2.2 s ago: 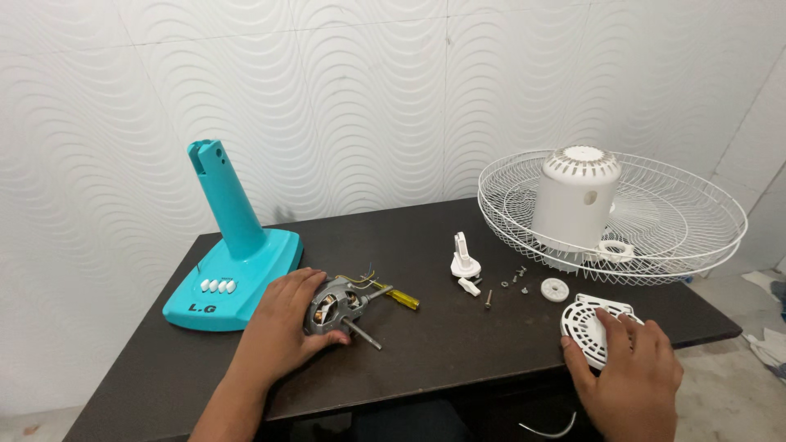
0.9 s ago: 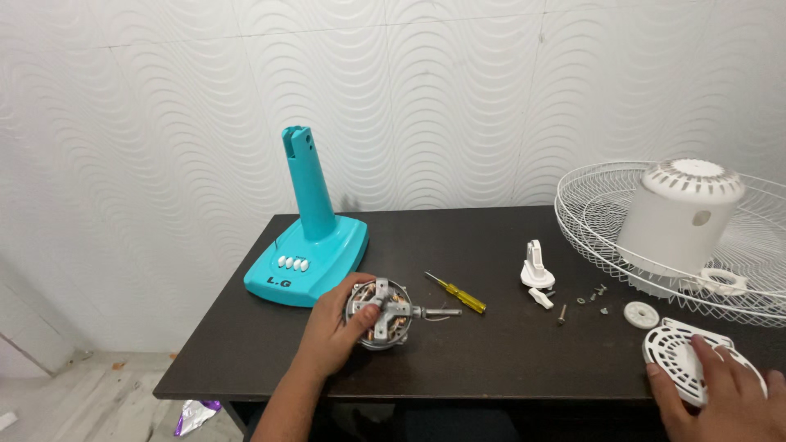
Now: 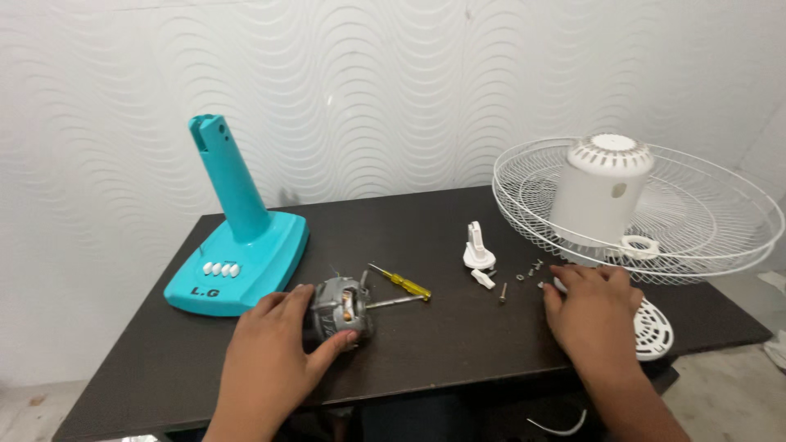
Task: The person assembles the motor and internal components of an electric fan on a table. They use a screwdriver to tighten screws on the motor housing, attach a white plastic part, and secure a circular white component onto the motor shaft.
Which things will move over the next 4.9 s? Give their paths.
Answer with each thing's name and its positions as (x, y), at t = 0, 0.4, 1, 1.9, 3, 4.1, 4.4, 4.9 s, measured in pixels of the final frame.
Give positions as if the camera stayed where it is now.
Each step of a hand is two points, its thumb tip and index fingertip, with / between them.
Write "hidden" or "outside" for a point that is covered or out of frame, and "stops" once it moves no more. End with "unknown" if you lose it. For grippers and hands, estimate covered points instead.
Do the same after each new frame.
grey metal fan motor: (339, 312) (339, 318) (332, 321) (351, 325) (361, 314) (331, 334) stops
small white plastic disc: (561, 284) (551, 286) (491, 321) (445, 355) (435, 363) (358, 304) stops
left hand: (350, 334)/(305, 282) (339, 361)/(305, 304) (326, 396)/(320, 337) (354, 376)/(344, 336) (377, 317)/(352, 294) (341, 294)/(349, 313) (335, 290)/(341, 309) (329, 294)/(329, 302)
right hand: (550, 291)/(558, 271) (550, 300)/(560, 281) (476, 338)/(496, 308) (447, 359)/(448, 342) (445, 371)/(441, 363) (370, 317)/(365, 309) (356, 325)/(363, 311) (354, 326)/(366, 309)

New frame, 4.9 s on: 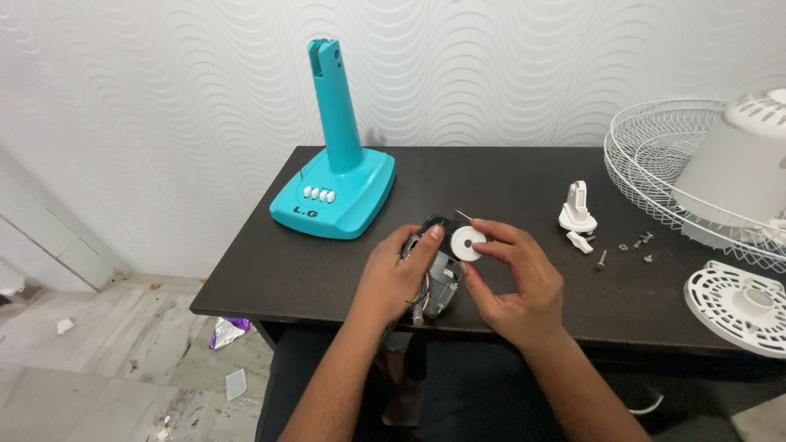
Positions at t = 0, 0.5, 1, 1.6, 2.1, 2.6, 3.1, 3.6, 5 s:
left hand: (437, 228)/(428, 240) (440, 233)/(431, 243) (439, 235)/(432, 245) (436, 234)/(433, 239) (443, 242)/(434, 242) (444, 242)/(419, 221) (448, 244)/(434, 222) (450, 251)/(433, 227) (446, 251)/(429, 228)
right hand: (461, 262)/(478, 247) (457, 265)/(468, 235) (453, 268)/(464, 238) (454, 266)/(465, 243) (460, 265)/(478, 229) (469, 258)/(478, 227) (469, 258)/(475, 228) (485, 256)/(476, 233) (472, 256)/(479, 214)

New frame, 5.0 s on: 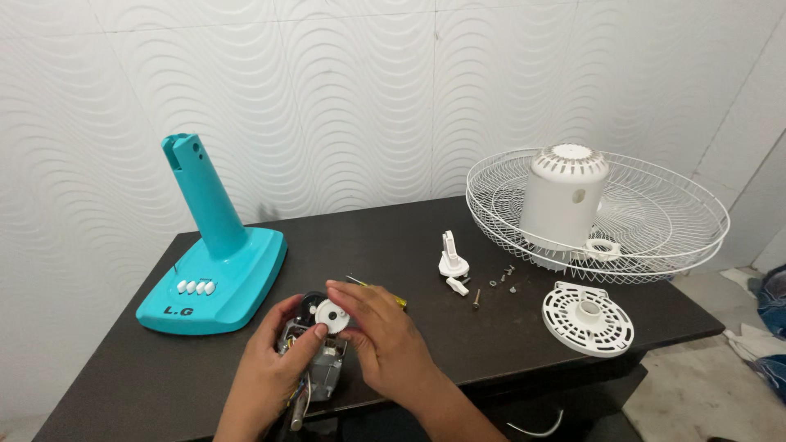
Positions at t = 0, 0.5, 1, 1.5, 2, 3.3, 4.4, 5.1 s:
right hand: (339, 333)/(335, 293) (344, 348)/(345, 301) (377, 335)/(359, 298) (400, 308)/(377, 287) (388, 317)/(366, 301) (385, 350)/(366, 283) (511, 286)/(514, 278) (548, 283)/(547, 270)

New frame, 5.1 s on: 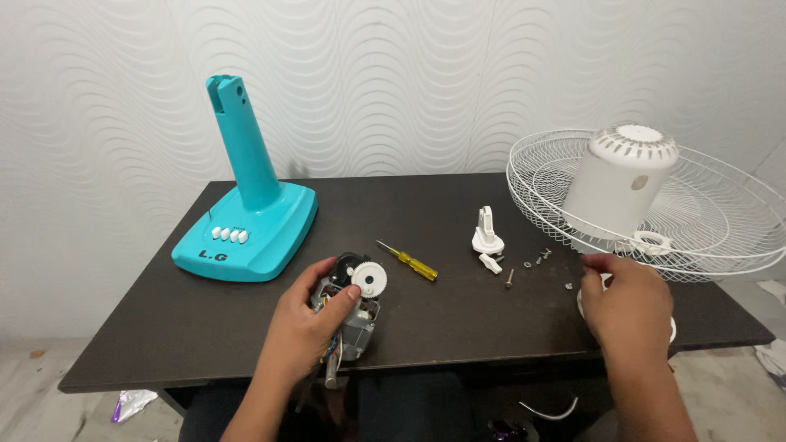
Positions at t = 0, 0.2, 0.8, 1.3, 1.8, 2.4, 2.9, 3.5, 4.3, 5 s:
small silver screw: (569, 286) (569, 289) hidden hidden hidden (297, 262) (293, 264) (277, 270) (266, 266) (280, 271)
right hand: (588, 274)/(587, 261) (569, 281)/(571, 269) (481, 291)/(485, 287) (524, 260)/(521, 258) (389, 296)/(389, 274) (370, 287)/(371, 274) (375, 289)/(373, 275) (372, 282)/(374, 267) (370, 291)/(364, 271) (372, 285)/(372, 276)

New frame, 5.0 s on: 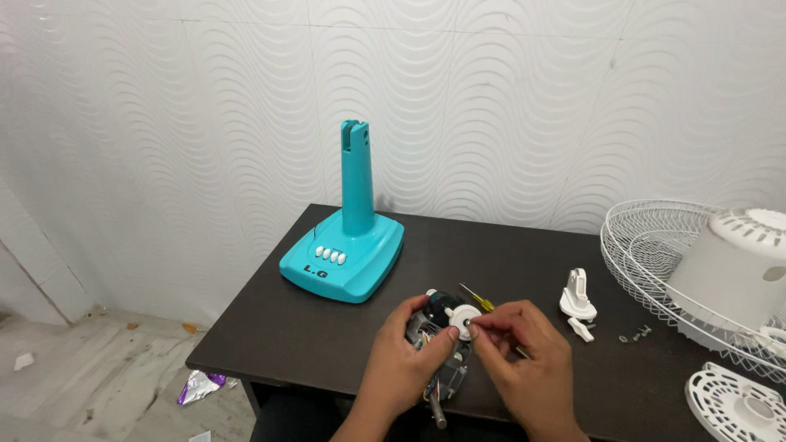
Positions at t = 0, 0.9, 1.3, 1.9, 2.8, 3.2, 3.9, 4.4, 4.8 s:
right hand: (476, 330)/(477, 321) (478, 339)/(479, 322) (477, 345)/(480, 323) (468, 354)/(483, 337) (466, 353)/(474, 326) (466, 354)/(474, 331) (483, 342)/(464, 320) (482, 346)/(463, 325) (491, 340)/(464, 321)

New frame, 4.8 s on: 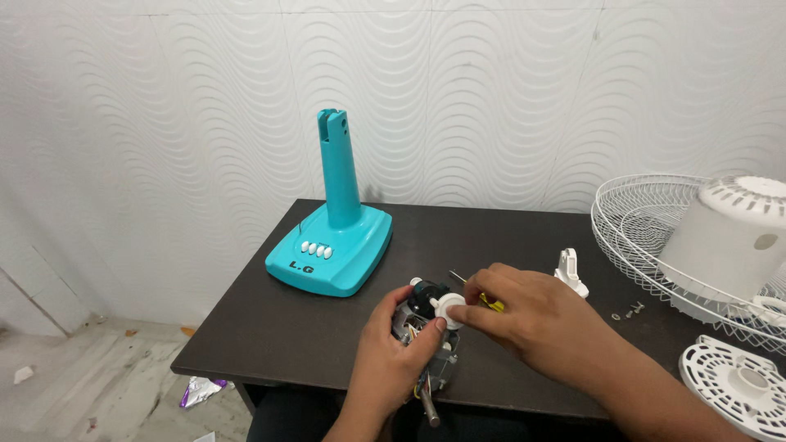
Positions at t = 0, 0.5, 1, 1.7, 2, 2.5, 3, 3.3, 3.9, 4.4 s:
grey metal fan motor: (429, 336) (429, 334) (427, 335) (430, 336) (429, 334) (425, 333) (423, 362) (424, 424) outside outside
small white plastic disc: (451, 309) (454, 308) (451, 310) (454, 312) (452, 312) (447, 311) (446, 339) (453, 405) outside outside
yellow screwdriver: (485, 297) (485, 297) (514, 296) (511, 354) (502, 347) (497, 346) (512, 377) (516, 437) outside outside
small silver screw: hidden (455, 311) (452, 312) (456, 314) (455, 314) (450, 312) (449, 340) (456, 408) outside outside
left hand: (441, 322)/(416, 288) (443, 320)/(413, 288) (439, 324)/(412, 290) (442, 326)/(419, 284) (442, 326)/(416, 286) (458, 346)/(399, 281) (455, 363)/(401, 302) outside/(401, 368) outside outside/(422, 436)
right hand: (480, 324)/(451, 306) (503, 290)/(507, 282) (516, 309)/(526, 295) (508, 368)/(520, 348) (520, 348)/(536, 364) (518, 351)/(526, 349) (517, 407)/(512, 386) outside outside outside

